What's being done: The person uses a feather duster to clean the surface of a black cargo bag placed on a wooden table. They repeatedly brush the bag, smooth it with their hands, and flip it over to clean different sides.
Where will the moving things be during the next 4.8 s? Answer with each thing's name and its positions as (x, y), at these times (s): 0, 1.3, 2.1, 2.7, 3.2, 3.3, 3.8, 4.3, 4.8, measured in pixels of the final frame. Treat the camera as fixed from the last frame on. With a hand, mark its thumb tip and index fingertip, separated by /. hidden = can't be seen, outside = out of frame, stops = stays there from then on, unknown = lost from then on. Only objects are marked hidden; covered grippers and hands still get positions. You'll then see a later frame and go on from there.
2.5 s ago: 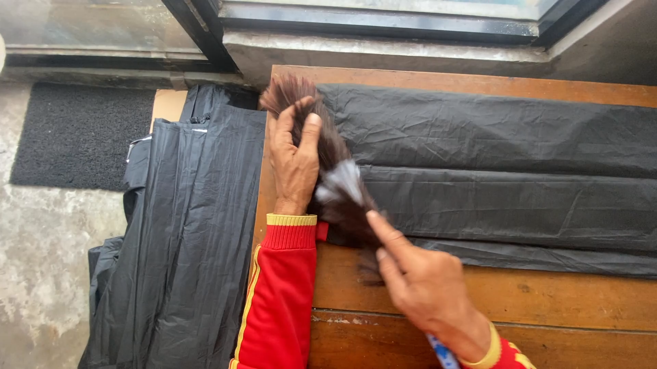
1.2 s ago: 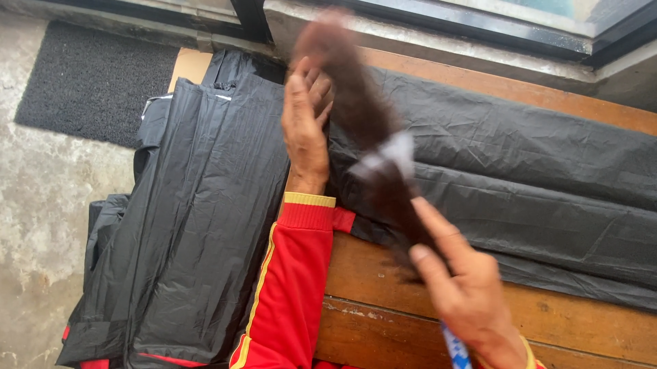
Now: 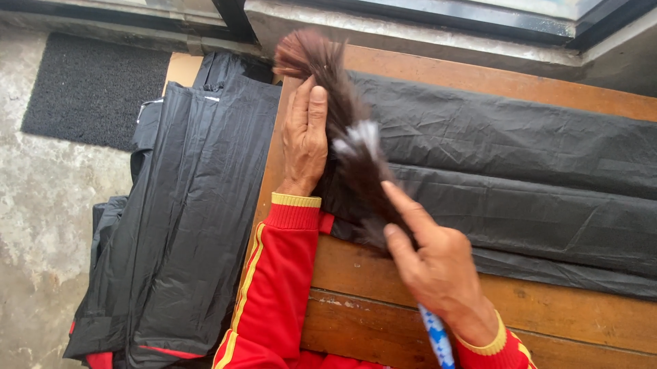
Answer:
brown feather duster with blue handle: (361, 159) (441, 191) (437, 91) (371, 50) (394, 46) (370, 113) (429, 71) (434, 120) (440, 128)
folded black cargo bag with silver stripe and red patch: (534, 179) (509, 176) (503, 189) stops
left hand: (316, 95)/(318, 75) (311, 117)/(303, 91) (381, 145)/(390, 139) (450, 217)/(457, 167) (448, 214)/(454, 165) (446, 216)/(454, 168) (428, 165)/(413, 124) (385, 140)/(354, 110) (386, 139)/(350, 105)
right hand: (391, 233)/(387, 185) (541, 193)/(534, 191) (546, 122)/(551, 126) (445, 70)/(467, 85) (478, 74)/(497, 82) (475, 106)/(490, 111) (525, 98)/(530, 113) (533, 121)/(542, 128) (530, 139)/(543, 159)

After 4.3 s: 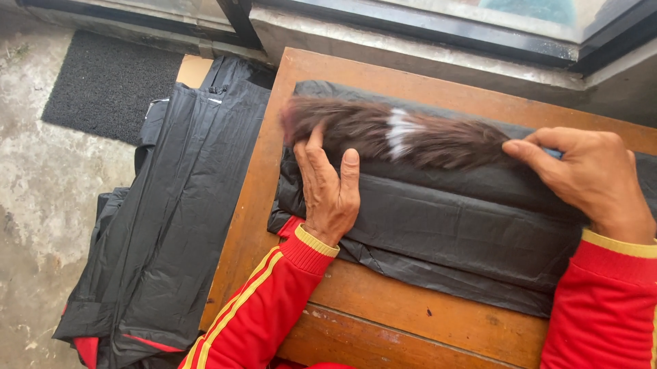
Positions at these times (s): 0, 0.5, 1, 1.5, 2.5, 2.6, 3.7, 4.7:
brown feather duster with blue handle: (416, 137) (419, 146) (429, 177) (432, 186) (572, 208) (533, 182) (629, 246) outside
folded black cargo bag with silver stripe and red patch: (493, 210) (493, 210) (493, 210) (493, 210) (493, 210) (483, 206) (481, 215) (531, 222)
left hand: (350, 154)/(323, 123) (351, 154)/(319, 118) (338, 154)/(310, 118) (372, 171)/(344, 126) (413, 160)/(408, 118) (406, 157)/(403, 115) (480, 222)/(492, 176) (512, 295)/(548, 273)
right hand: (511, 145)/(522, 152) (506, 163)/(520, 184) (519, 184)/(530, 202) (518, 219)/(530, 227) (514, 293)/(551, 261) (481, 298)/(515, 258) (586, 344)/(602, 305) outside

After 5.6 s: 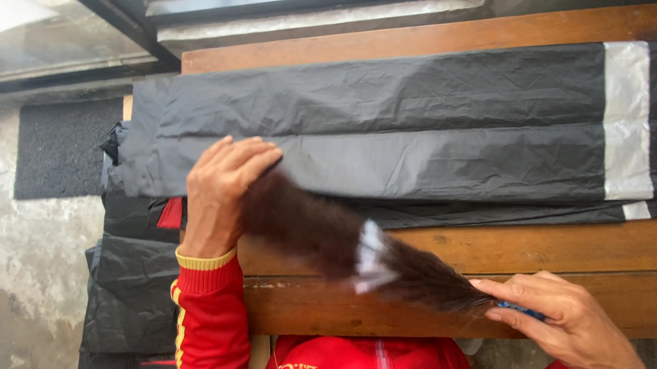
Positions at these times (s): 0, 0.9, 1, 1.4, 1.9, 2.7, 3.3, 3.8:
brown feather duster with blue handle: (382, 261) (291, 184) (288, 188) (319, 186) (423, 203) (572, 111) (517, 102) (565, 103)
folded black cargo bag with silver stripe and red patch: (390, 138) (292, 135) (292, 136) (302, 137) (359, 132) (379, 135) stops
left hand: (267, 163)/(279, 156) (234, 148)/(238, 154) (230, 150)/(237, 153) (257, 149)/(266, 137) (359, 166)/(383, 145) (417, 222)/(425, 172) (438, 166)/(426, 146) (440, 151)/(444, 99)
right hand: (495, 319)/(474, 282) (315, 186)/(296, 163) (313, 203)/(291, 181) (354, 227)/(338, 190) (455, 254)/(449, 208) (565, 236)/(591, 197) (518, 228)/(535, 184) (563, 220)/(578, 182)

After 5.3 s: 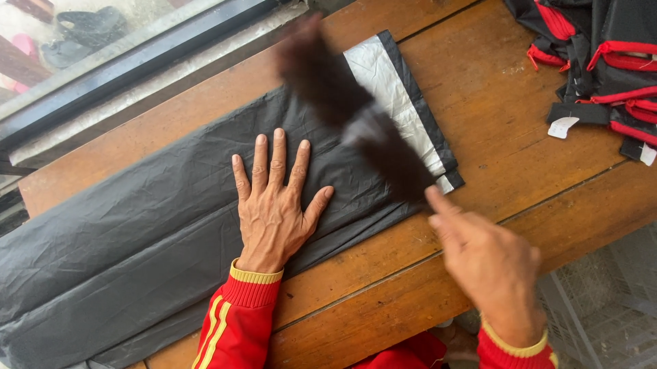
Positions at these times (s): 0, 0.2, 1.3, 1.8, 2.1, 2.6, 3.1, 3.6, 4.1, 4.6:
brown feather duster with blue handle: (375, 138) (461, 89) (317, 161) (318, 146) (258, 190) (264, 201) (379, 106) (420, 87) (501, 91) (498, 112)
left hand: (330, 188)/(306, 142) (338, 181)/(310, 134) (261, 240)/(201, 183) (293, 247)/(254, 189) (267, 270)/(234, 211) (261, 279)/(210, 229) (279, 265)/(243, 218) (264, 264)/(262, 257) (253, 280)/(253, 275) (236, 289)/(229, 285)
right hand: (432, 223)/(431, 192) (473, 199)/(483, 168) (370, 261)/(368, 222) (340, 252)/(335, 219) (315, 285)/(303, 249) (319, 298)/(309, 260) (402, 250)/(412, 211) (427, 200)/(440, 170) (485, 192)/(512, 160) (386, 187)/(360, 172)

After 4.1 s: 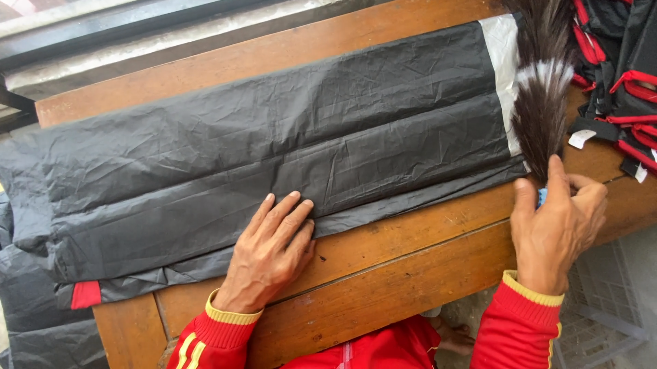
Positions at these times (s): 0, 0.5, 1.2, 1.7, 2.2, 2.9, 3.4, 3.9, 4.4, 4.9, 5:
brown feather duster with blue handle: (542, 100) (537, 117) stops
folded black cargo bag with silver stripe and red patch: (277, 159) (278, 176) (278, 179) (287, 214) (270, 186) (242, 168) stops
left hand: (310, 233)/(311, 229) (297, 238)/(292, 232) (100, 308)/(113, 257) (129, 197)/(127, 204) (261, 122)/(226, 91) (318, 143)/(285, 92) (358, 135)/(343, 79) (372, 122)/(345, 74) (374, 122)/(346, 73) stops
right hand: (521, 185)/(554, 158) (446, 163)/(430, 145) (492, 159)/(469, 135) (426, 128)/(426, 121) (381, 97)/(419, 51) (395, 126)/(436, 85) (310, 139)/(325, 76) (386, 60)/(417, 21) (350, 88)/(354, 44) (390, 57)/(415, 15) (374, 73)/(404, 16)

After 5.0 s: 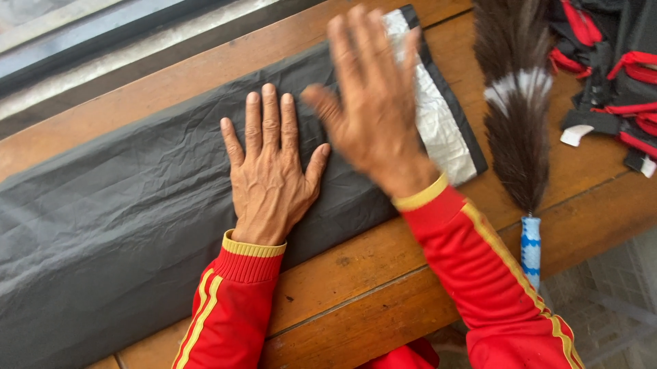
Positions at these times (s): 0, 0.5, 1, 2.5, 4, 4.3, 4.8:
brown feather duster with blue handle: (518, 113) (518, 113) (518, 113) (531, 114) (404, 98) (405, 129) (405, 129)
left hand: (327, 145)/(287, 94) (342, 153)/(299, 100) (349, 147)/(305, 94) (434, 172)/(427, 115) (330, 128)/(308, 84) stops
right hand: (306, 95)/(336, 18) (361, 199)/(388, 134) (307, 191)/(335, 106) (527, 228)/(549, 194) (431, 217)/(432, 169) outside unknown

